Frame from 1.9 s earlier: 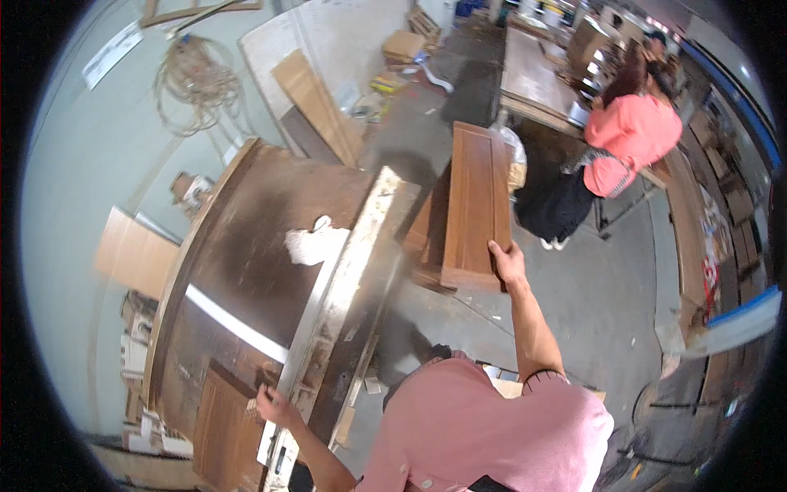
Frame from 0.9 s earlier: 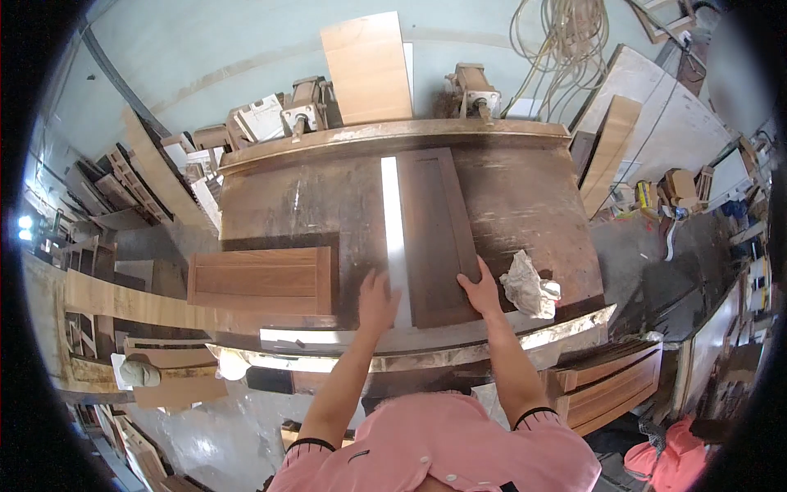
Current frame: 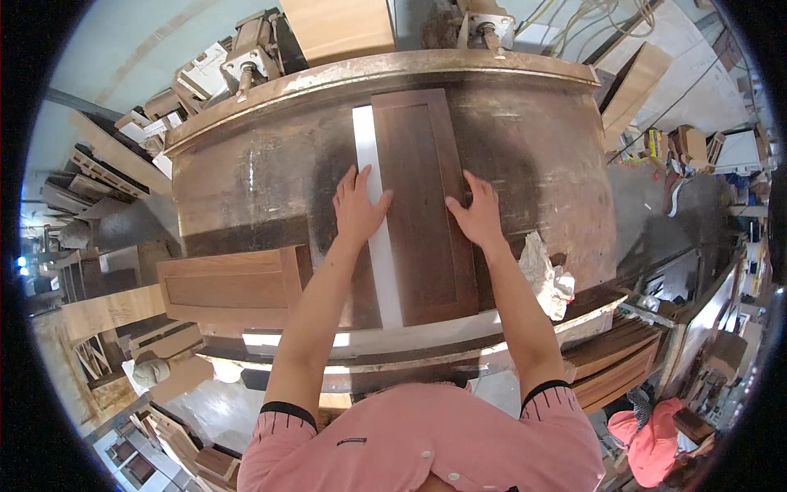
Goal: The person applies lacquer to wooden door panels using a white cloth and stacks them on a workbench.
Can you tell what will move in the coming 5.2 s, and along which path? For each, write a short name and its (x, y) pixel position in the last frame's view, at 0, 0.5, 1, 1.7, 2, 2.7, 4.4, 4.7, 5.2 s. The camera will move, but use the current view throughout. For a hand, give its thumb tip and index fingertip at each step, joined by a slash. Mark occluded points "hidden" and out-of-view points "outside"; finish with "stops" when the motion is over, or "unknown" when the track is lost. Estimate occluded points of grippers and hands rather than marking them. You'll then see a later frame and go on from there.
brown wooden door panel: (423, 203) (423, 200) (422, 205) (423, 204) (423, 204) (444, 210) (218, 294) (227, 289) (227, 289)
brown wooden door panel: (615, 374) (615, 374) (615, 374) (615, 374) (615, 374) (615, 374) (615, 374) (615, 374) (599, 385)
left hand: (390, 193)/(365, 167) (407, 178)/(375, 145) (405, 177)/(375, 146) (404, 178)/(374, 147) (400, 181)/(372, 150) (402, 256)/(388, 234) (255, 334)/(278, 338) (307, 334)/(314, 339) (322, 321)/(320, 317)
right hand: (451, 201)/(468, 172) (440, 156)/(446, 140) (439, 156)/(447, 141) (438, 157)/(445, 140) (436, 185)/(452, 156) (474, 268)/(500, 233) (325, 255)/(346, 226) (490, 326)/(501, 316) (580, 397)/(593, 404)

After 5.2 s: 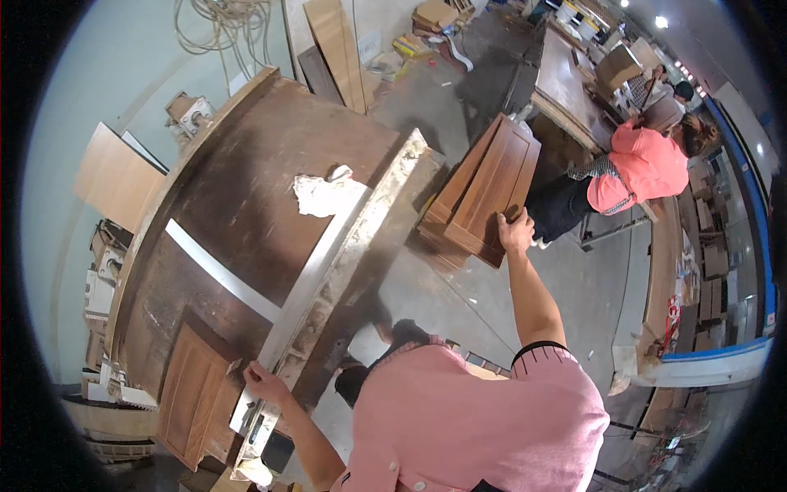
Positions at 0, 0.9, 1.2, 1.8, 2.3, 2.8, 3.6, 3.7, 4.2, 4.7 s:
brown wooden door panel: (494, 188) (430, 188) (302, 215) (250, 236) (251, 242) (264, 237) (267, 245) stops
left hand: (251, 362)/(255, 364) (268, 354)/(270, 358) (270, 353)/(273, 358) (258, 295)/(238, 295) (244, 287)/(224, 285) (217, 234)/(190, 241) (218, 238)/(194, 242) (218, 239)/(194, 242) (218, 239)/(194, 242) (240, 267)/(216, 265)
right hand: (500, 214)/(523, 205) (465, 229)/(467, 211) (338, 229)/(335, 200) (274, 239)/(266, 218) (272, 242)/(264, 220) (227, 209)/(227, 190) (226, 209)/(226, 198) (227, 210)/(226, 199) (226, 211)/(224, 198) (266, 238)/(270, 213)

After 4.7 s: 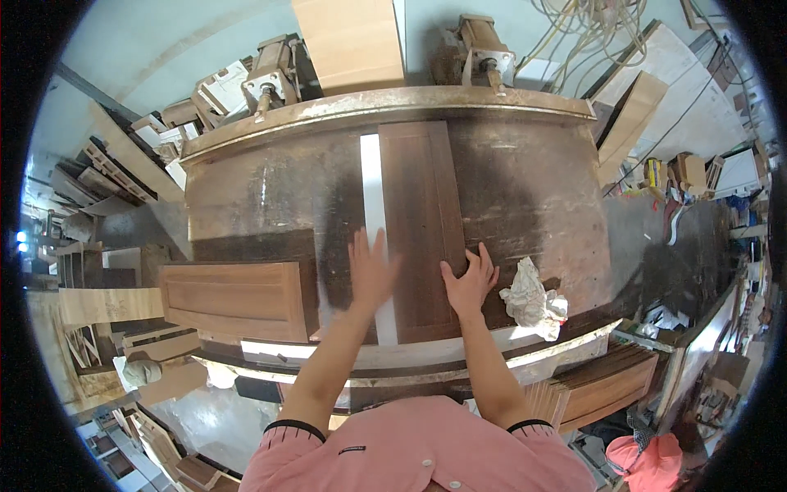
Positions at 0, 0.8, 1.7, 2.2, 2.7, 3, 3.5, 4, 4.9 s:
brown wooden door panel: (422, 229) (423, 318) (287, 309) (225, 306) (220, 293) (227, 294) stops
brown wooden door panel: (607, 391) (607, 391) (607, 391) (607, 391) (607, 391) (607, 391) (607, 391) (602, 391) (584, 424)
left hand: (398, 257)/(378, 229) (326, 258)/(319, 212) (205, 321)/(242, 299) (192, 316)/(208, 297) (212, 328)/(239, 329) (240, 346)/(247, 339) (296, 338)/(289, 320) (300, 324)/(289, 311) (288, 324)/(285, 310)
right hand: (446, 262)/(471, 246) (480, 358)/(499, 346) (395, 337)/(366, 331) (307, 317)/(326, 283) (294, 255)/(311, 229) (389, 291)/(394, 279) (489, 417)/(494, 407) (571, 416)/(577, 424) (549, 447)/(552, 444)

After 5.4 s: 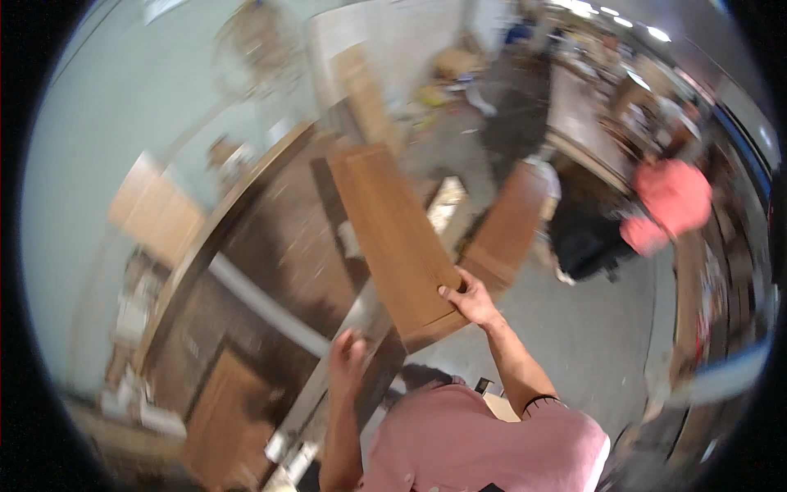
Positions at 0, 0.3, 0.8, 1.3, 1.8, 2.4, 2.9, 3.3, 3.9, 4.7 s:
brown wooden door panel: (397, 246) (312, 270) (287, 276) (286, 275) (288, 274) (289, 276) (289, 278) (291, 278) (286, 266) (234, 328)
left hand: (359, 343)/(351, 330) (333, 324)/(322, 320) (299, 315)/(279, 318) (290, 309)/(267, 309) (270, 274)/(245, 275) unknown
right hand: (443, 289)/(447, 271) (362, 288)/(362, 265) (331, 291)/(323, 272) (328, 284)/(321, 265) (281, 252)/(280, 239) (281, 251)/(278, 242) (282, 253)/(279, 243) (286, 260)/(282, 243) (325, 267)/(325, 246) (332, 294)/(331, 289)

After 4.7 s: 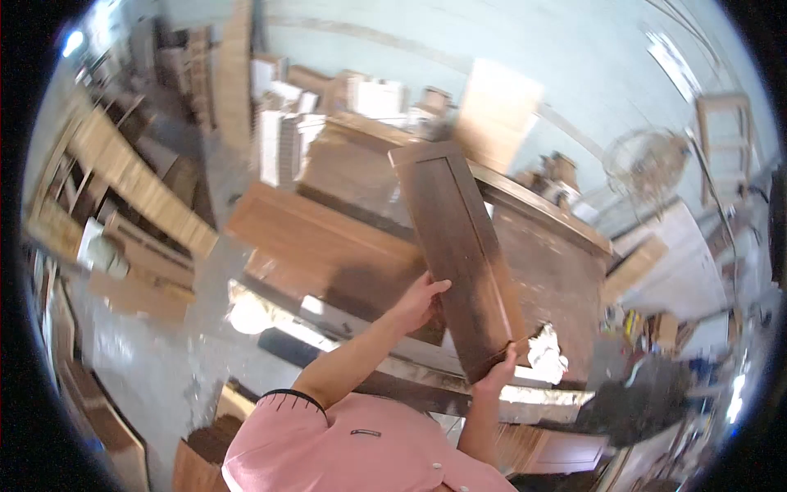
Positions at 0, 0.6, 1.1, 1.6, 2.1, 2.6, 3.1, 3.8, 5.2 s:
brown wooden door panel: (459, 258) (327, 240) stops
brown wooden door panel: (566, 451) (566, 451) (566, 451) (562, 448) (549, 461) (553, 390) (494, 283) stops
left hand: (448, 279)/(449, 267) (322, 269)/(337, 279) (405, 369)/(406, 374) (420, 349)/(423, 337) (418, 346)/(422, 333) (436, 346)/(439, 330) (463, 307)/(458, 288) (469, 279)/(465, 259) (492, 260)/(485, 234)
right hand: (514, 344)/(509, 336) (443, 249)/(457, 242) (501, 366)/(503, 362) (546, 470)/(545, 484) (531, 475)/(530, 478) (540, 431)/(552, 424) (502, 320)/(518, 309) (506, 308)/(522, 294) (513, 266)/(522, 261)

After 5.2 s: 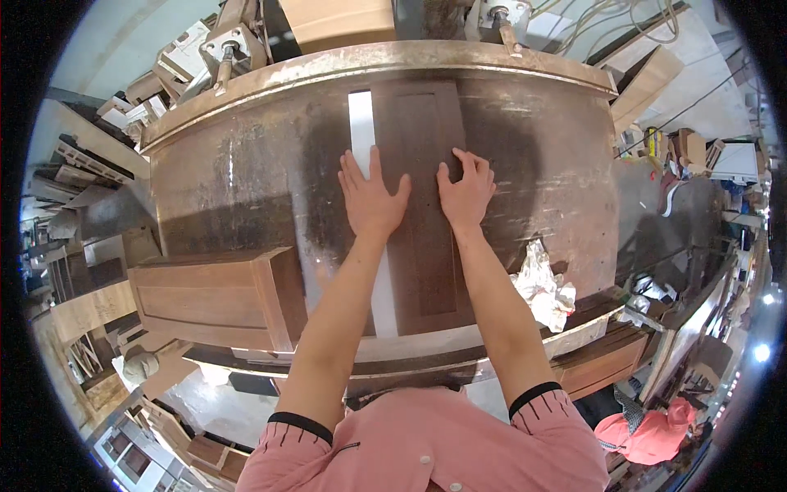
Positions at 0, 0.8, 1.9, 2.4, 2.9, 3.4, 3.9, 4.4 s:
brown wooden door panel: (422, 203) (421, 202) (411, 197) (321, 229) (205, 291) (204, 282) stops
right hand: (445, 166)/(459, 151) (442, 165)/(457, 150) (429, 286)/(443, 259) (436, 338)/(435, 314) (291, 260)/(305, 232) (370, 281)/(381, 261) (556, 391)/(565, 388) (564, 376)/(561, 380)

